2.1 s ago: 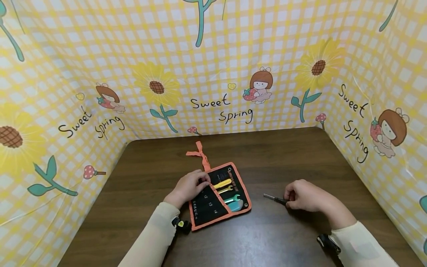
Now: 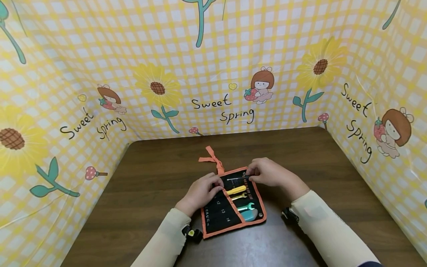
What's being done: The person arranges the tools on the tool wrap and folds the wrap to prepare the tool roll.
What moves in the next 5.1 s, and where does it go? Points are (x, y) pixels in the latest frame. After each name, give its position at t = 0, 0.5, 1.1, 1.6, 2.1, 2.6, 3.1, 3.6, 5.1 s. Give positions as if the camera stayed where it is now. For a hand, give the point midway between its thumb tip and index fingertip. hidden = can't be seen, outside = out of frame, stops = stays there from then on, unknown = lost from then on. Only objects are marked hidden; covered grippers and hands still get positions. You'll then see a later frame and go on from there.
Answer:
small black screwdriver: (242, 177) (238, 181) (238, 183) (235, 186) (233, 187) (232, 187) (231, 187) (230, 188) hidden
left hand: (216, 187) (216, 187) (216, 187) (217, 187) (217, 188) (217, 188) (218, 188) (218, 188) (213, 199)
right hand: (241, 177) (236, 179) (236, 180) (231, 182) (229, 183) (229, 183) (228, 185) (226, 186) (238, 194)

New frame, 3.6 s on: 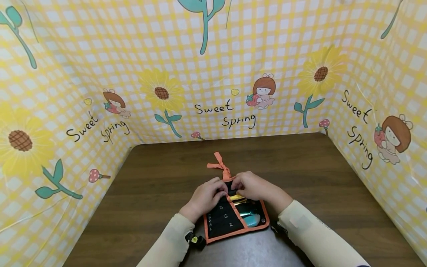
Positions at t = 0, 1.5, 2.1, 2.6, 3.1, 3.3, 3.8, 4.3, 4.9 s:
black tool wrap with orange trim: (236, 208) (235, 208) (235, 207) (237, 201) (240, 196) (240, 194) (241, 191) stops
left hand: (220, 191) (215, 203) (214, 220) (218, 214) (221, 207) (222, 205) (222, 202) (223, 204) (219, 212)
right hand: (227, 190) (239, 198) (244, 217) (249, 214) (250, 208) (251, 207) (251, 204) (250, 203) (257, 211)

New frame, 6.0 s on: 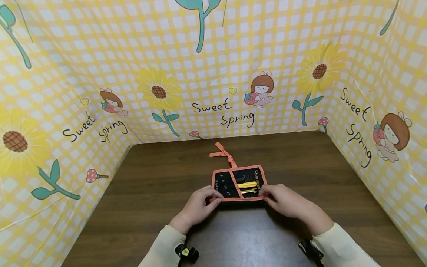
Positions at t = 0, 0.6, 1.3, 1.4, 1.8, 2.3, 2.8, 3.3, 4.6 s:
black tool wrap with orange trim: (240, 186) (240, 188) (240, 189) (240, 189) (240, 190) (240, 192) stops

